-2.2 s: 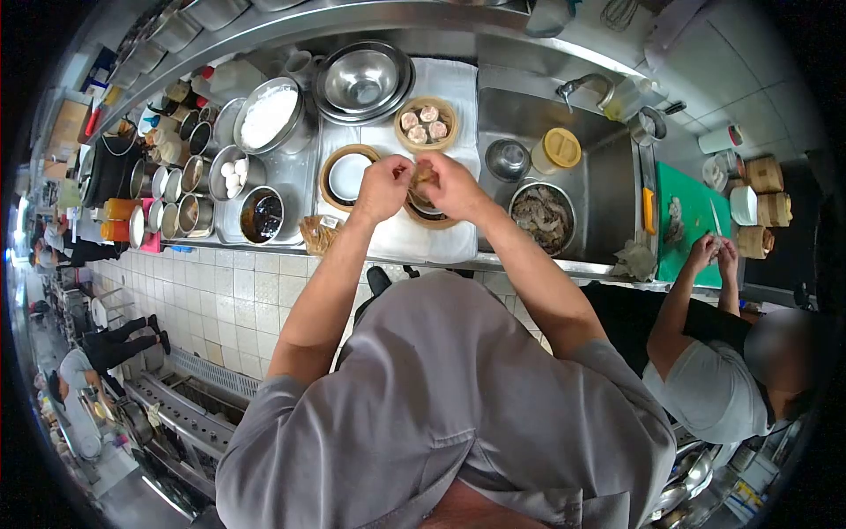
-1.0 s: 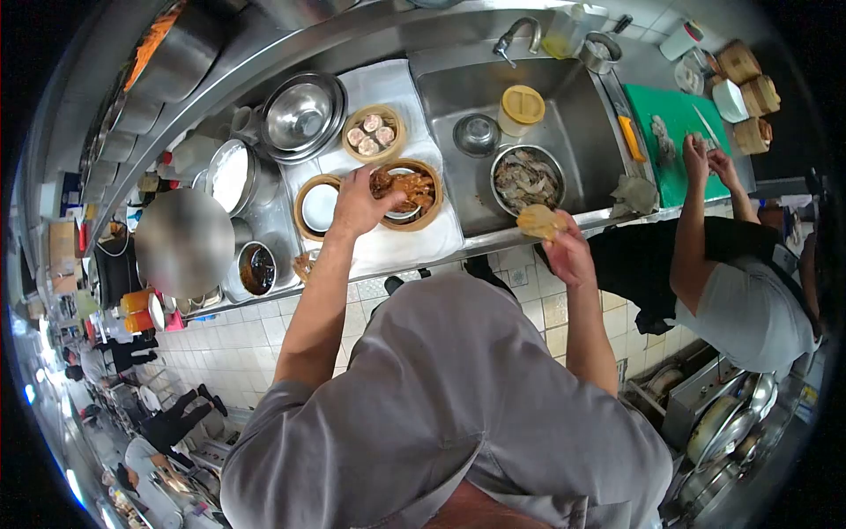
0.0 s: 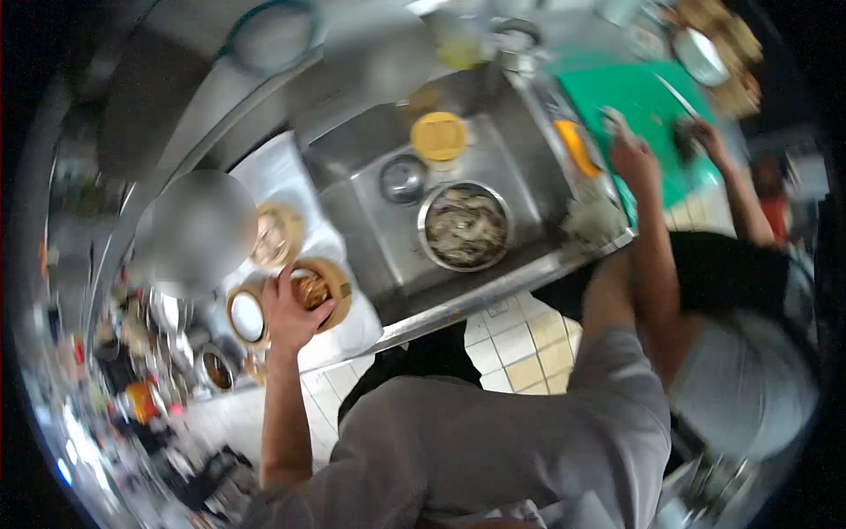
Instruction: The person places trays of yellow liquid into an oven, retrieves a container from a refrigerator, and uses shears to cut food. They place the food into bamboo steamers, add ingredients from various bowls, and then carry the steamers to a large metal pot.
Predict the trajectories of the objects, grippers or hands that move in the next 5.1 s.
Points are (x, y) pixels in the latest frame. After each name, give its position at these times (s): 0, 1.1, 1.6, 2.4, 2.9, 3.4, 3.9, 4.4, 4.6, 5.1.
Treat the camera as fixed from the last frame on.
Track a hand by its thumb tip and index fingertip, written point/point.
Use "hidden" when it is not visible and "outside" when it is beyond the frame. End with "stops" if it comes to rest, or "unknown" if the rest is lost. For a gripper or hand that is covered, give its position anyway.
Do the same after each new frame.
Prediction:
portion of brown braised meat: (311, 290) (294, 299) (308, 293) (300, 298) (305, 296) (296, 298) (295, 298) (303, 295) (286, 310) (289, 310)
left hand: (331, 301)/(291, 261) (261, 298)/(259, 290) (268, 300)/(266, 294) (269, 322)/(261, 300) (278, 318)/(274, 292) (272, 317)/(261, 288) (273, 324)/(257, 303) (255, 340)/(240, 328) (248, 380)/(232, 374) (255, 377)/(262, 378)
right hand: (653, 139)/(640, 125) (291, 310)/(276, 296) (302, 271)/(306, 267) (319, 310)/(323, 303) (307, 307)/(317, 297) (298, 312)/(313, 305) (302, 317)/(297, 303) (308, 299)/(306, 291) (280, 324)/(276, 313) (272, 379)/(269, 378)

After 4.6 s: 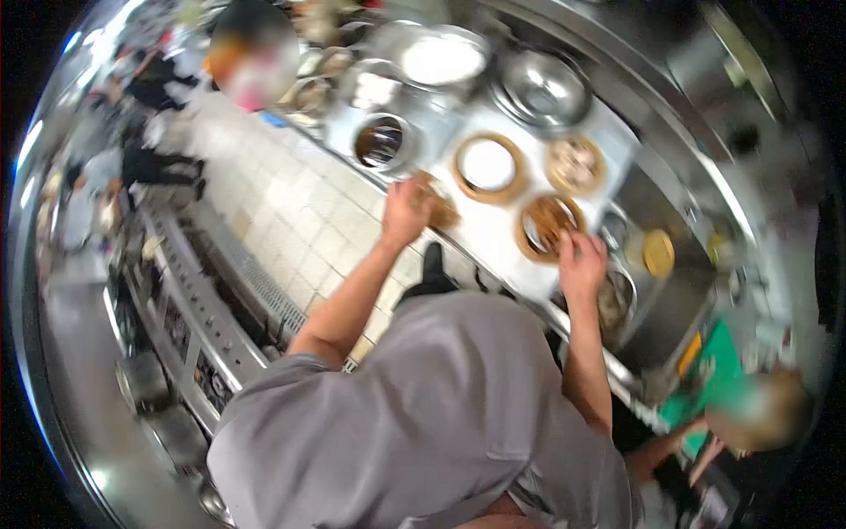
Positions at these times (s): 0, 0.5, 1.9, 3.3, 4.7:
plastic bag with white label: (434, 202) (421, 197) (484, 156) (485, 156) (482, 148)
portion of brown braised meat: (438, 208) (422, 200) (484, 158) (484, 165) (481, 169)
left hand: (432, 199)/(426, 177) (413, 195)/(409, 200) (466, 151)/(468, 148) (465, 137)/(466, 133) (476, 121)/(477, 121)
right hand: (566, 238)/(571, 229) (435, 220)/(435, 215) (511, 157)/(512, 154) (506, 148)/(509, 146) (496, 144)/(488, 140)

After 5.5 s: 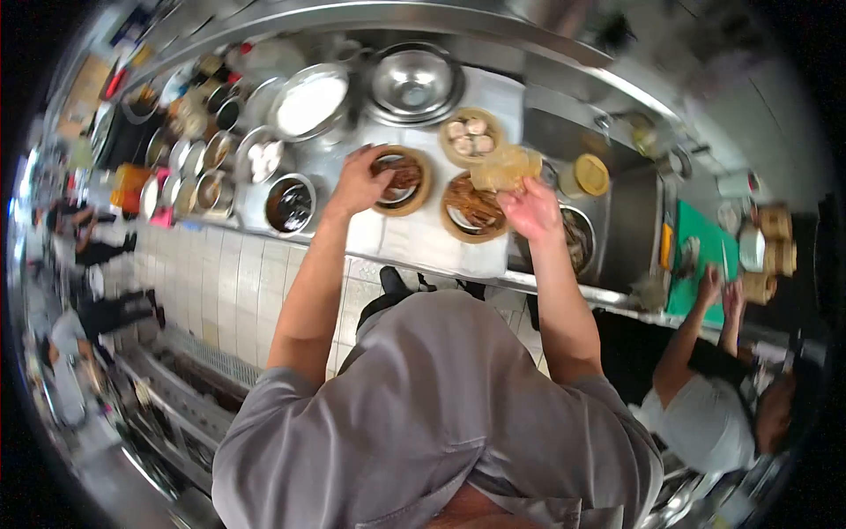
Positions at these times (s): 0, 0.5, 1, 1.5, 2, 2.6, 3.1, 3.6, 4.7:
plastic bag with white label: (505, 169) (595, 328) hidden hidden hidden hidden hidden hidden hidden
white hand towel: hidden hidden hidden hidden (704, 88) (704, 88) (704, 88) (704, 88) (734, 87)
left hand: (386, 166)/(383, 144) (410, 164)/(408, 142) (528, 214)/(536, 192) (589, 201)/(586, 182) (599, 172)/(591, 164) (620, 149)/(621, 150) (579, 225)/(573, 225) (605, 202)/(597, 202) unknown
right hand: (523, 173)/(514, 160) (604, 326)/(604, 321) (677, 277)/(675, 274) (623, 291)/(609, 287) (639, 146)/(630, 141) (635, 158)/(634, 156) (594, 137)/(593, 135) (661, 168)/(659, 171) (776, 110)/(756, 97)

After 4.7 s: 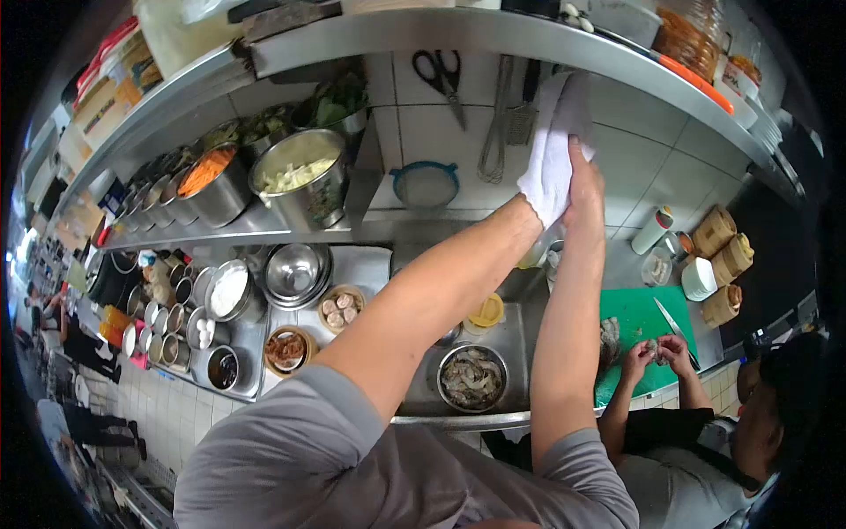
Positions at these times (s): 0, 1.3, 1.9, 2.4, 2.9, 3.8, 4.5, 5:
left hand: (571, 124)/(575, 103) (222, 426)/(224, 421) (224, 492)/(230, 496) (179, 428)/(182, 429) unknown
right hand: (578, 136)/(558, 143) (198, 288)/(192, 269) (158, 195)/(165, 190) (157, 194)/(163, 191) unknown

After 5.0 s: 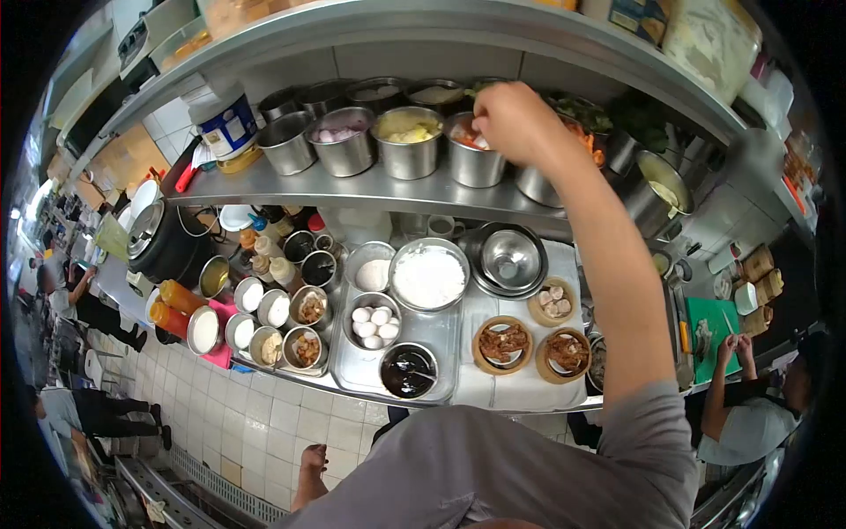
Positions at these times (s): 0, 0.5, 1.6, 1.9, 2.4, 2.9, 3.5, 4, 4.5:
bamboo steamer with white dish: (502, 345) (502, 345) (502, 345) (502, 345) (502, 345) (502, 345) (502, 345) (502, 345) (510, 379)
portion of brown braised meat: (502, 341) (502, 341) (502, 341) (502, 341) (502, 341) (502, 341) (502, 341) (504, 341) (512, 380)
red chili strips: hidden (485, 128) (507, 341) (502, 344) (502, 344) (502, 344) (502, 344) (502, 345) (507, 388)
red chili strips: hidden hidden hidden hidden (484, 137) (508, 101) (574, 348) hidden hidden
left hand: (324, 443)/(323, 442) (309, 449)/(310, 450) (288, 407)/(289, 406) (289, 418)/(291, 419) (301, 447)/(304, 448) (290, 431)/(291, 430) (398, 442)/(396, 433) (504, 362)/(489, 356) (497, 399)/(484, 387)
right hand: (488, 130)/(490, 126) (477, 109)/(482, 116) (517, 335)/(520, 332) (520, 259)/(527, 248) (472, 137)/(478, 139) (510, 97)/(514, 94) (578, 343)/(579, 342) (591, 339)/(591, 331) (579, 334)/(572, 327)

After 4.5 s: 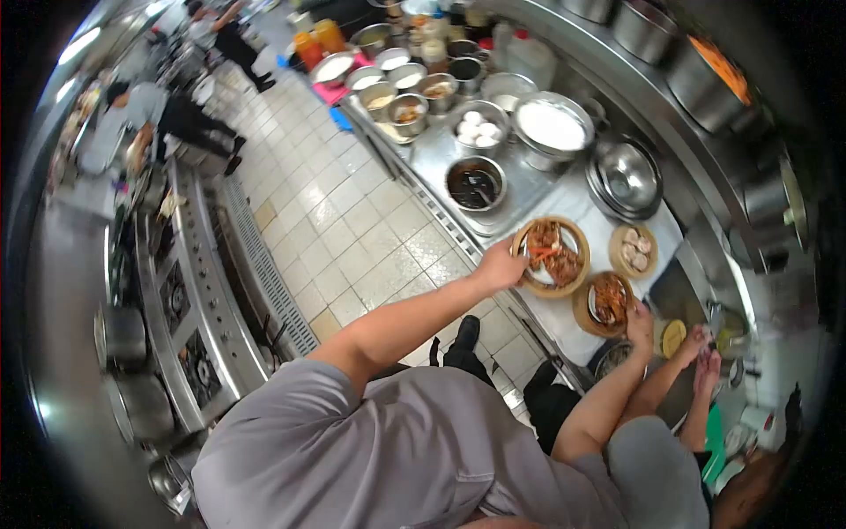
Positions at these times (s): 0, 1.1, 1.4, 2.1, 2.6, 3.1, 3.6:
bamboo steamer with white dish: (604, 304) (239, 427) (253, 499) outside outside outside outside
bamboo steamer with white dish: (550, 255) outside outside outside stops
portion of brown braised meat: (609, 299) (231, 429) (251, 503) outside outside outside outside
portion of brown braised meat: (551, 253) outside outside outside stops
red chili strips: (542, 254) outside outside outside stops
left hand: (524, 255)/(524, 238) outside outside outside outside outside unknown
right hand: (630, 303)/(631, 293) (223, 431)/(217, 423) (235, 502)/(234, 500) outside outside outside unknown

